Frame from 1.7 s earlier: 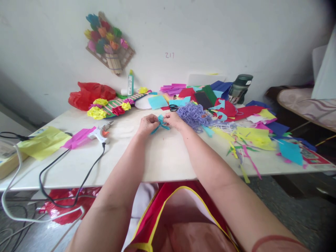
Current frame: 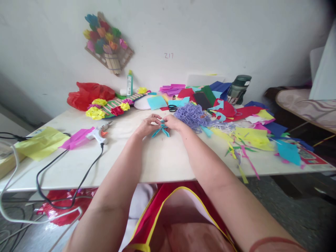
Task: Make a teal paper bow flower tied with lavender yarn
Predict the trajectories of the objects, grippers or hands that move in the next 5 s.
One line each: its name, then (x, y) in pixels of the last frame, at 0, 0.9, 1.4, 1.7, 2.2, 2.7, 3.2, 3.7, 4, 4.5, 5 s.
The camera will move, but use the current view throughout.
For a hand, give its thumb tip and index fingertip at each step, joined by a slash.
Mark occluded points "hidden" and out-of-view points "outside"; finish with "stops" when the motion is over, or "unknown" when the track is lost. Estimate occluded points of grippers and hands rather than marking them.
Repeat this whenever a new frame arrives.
teal paper bow: (162, 127) (159, 124) (159, 124) (160, 124) (159, 123) (158, 123) (158, 122) (157, 122) (157, 122) (164, 120) (183, 113)
lavender yarn bundle: (191, 115) (191, 115) (194, 114) (196, 112) (190, 105) (174, 115) (173, 115) (182, 115) (181, 115) (184, 114) (198, 110)
left hand: (163, 127)/(161, 126) (161, 126)/(157, 123) (161, 125)/(156, 124) (161, 125)/(156, 124) (160, 124)/(156, 123) (158, 122)/(154, 122) (158, 122)/(154, 122) (158, 122)/(153, 121) (159, 122)/(154, 121) (166, 120)/(162, 119) (185, 112)/(180, 114)
right hand: (160, 126)/(162, 126) (160, 121)/(160, 124) (180, 118)/(180, 113) (194, 109)/(191, 104) (194, 106)/(193, 99) (173, 116)/(174, 113) (177, 117)/(177, 115) (182, 117)/(185, 113) (183, 116)/(185, 109) (181, 117)/(181, 108) (188, 107)/(186, 108)

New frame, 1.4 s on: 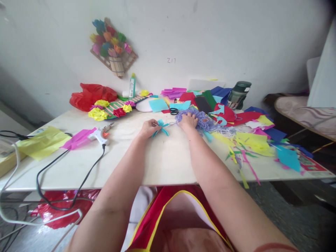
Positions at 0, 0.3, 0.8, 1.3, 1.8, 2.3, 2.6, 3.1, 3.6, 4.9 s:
teal paper bow: (161, 127) (162, 127) (161, 126) (160, 125) (160, 125) (159, 124) (159, 124) (166, 123) (185, 116) (204, 132)
lavender yarn bundle: (196, 118) (198, 115) (193, 109) (177, 119) (177, 118) (185, 118) (185, 118) (188, 117) (202, 115) (202, 115)
left hand: (163, 127)/(158, 126) (163, 127)/(158, 126) (162, 126)/(158, 125) (160, 125)/(156, 124) (160, 125)/(156, 124) (160, 124)/(155, 123) (161, 125)/(156, 124) (168, 123)/(164, 122) (188, 115)/(182, 117) (206, 133)/(201, 132)
right hand: (181, 121)/(181, 117) (195, 113)/(193, 108) (196, 110)/(195, 103) (174, 119)/(175, 117) (178, 120)/(179, 118) (184, 121)/(186, 117) (185, 119)/(186, 112) (183, 120)/(182, 112) (189, 111)/(188, 112) unknown

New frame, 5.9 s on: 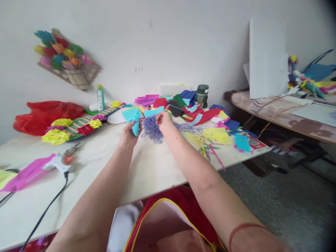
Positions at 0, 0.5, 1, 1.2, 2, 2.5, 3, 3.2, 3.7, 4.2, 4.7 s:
teal paper bow: (135, 123) (121, 133) (118, 133) (113, 135) (108, 135) (108, 138) (114, 141) (122, 144) (117, 147) stops
thin wooden stick: (166, 109) (153, 119) (152, 123) (139, 128) (138, 132) (134, 121) (138, 125) (141, 122) (136, 127) (134, 129) (134, 130)
left hand: (136, 120)/(137, 120) (126, 129)/(126, 129) (128, 127)/(128, 127) (125, 127)/(126, 127) (116, 129)/(116, 129) (126, 130)/(122, 134) (134, 135)/(130, 136) (139, 138)/(135, 136) (129, 130)/(127, 128) (126, 129)/(126, 130) (126, 129)/(128, 130)
right hand: (157, 114)/(158, 115) (149, 122)/(150, 122) (149, 122)/(149, 123) (140, 127)/(139, 127) (143, 126)/(143, 125) (138, 125)/(136, 127) (143, 126)/(143, 129) (145, 125)/(145, 128) (141, 128)/(141, 131) stops

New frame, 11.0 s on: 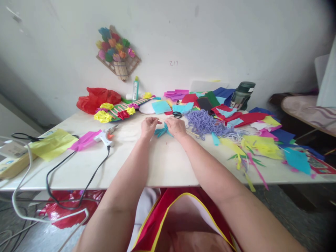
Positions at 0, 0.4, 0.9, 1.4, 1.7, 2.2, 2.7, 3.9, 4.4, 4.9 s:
teal paper bow: (163, 130) (163, 130) (167, 130) (169, 131) (169, 131) (166, 131) (167, 131) (168, 130) stops
thin wooden stick: (162, 122) (172, 116) (172, 120) (172, 124) (172, 125) (168, 123) (168, 123) (170, 122) stops
left hand: (158, 119)/(159, 121) (152, 118)/(155, 122) (163, 124)/(163, 125) (166, 128)/(166, 127) (166, 129)/(166, 128) (165, 128)/(165, 121) (166, 129)/(165, 123) (167, 128)/(166, 127) (169, 128)/(168, 128) (168, 128)/(168, 128)
right hand: (166, 121)/(165, 123) (174, 117)/(173, 117) (171, 120)/(170, 121) (170, 125)/(169, 125) (169, 126)/(169, 127) (168, 126)/(167, 126) (167, 124)/(167, 125) (170, 121)/(170, 122) stops

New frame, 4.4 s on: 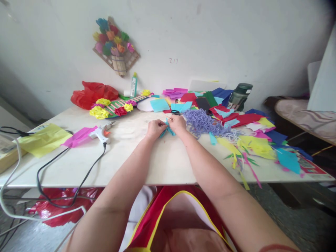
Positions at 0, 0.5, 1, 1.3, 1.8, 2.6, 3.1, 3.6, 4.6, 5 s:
left hand: (167, 126)/(166, 127) (166, 126)/(166, 127) (165, 126)/(165, 125) (165, 127)/(163, 125) (170, 131)/(163, 123) (164, 131)/(163, 118) (163, 132)/(164, 120) (163, 129)/(163, 120) stops
right hand: (168, 120)/(168, 121) (168, 120)/(168, 121) (169, 124)/(166, 120) (169, 127)/(164, 121) (171, 126)/(169, 125) (169, 127)/(167, 126) (169, 129)/(168, 130) (167, 126)/(171, 126) (167, 124)/(168, 125) (167, 121)/(166, 122)

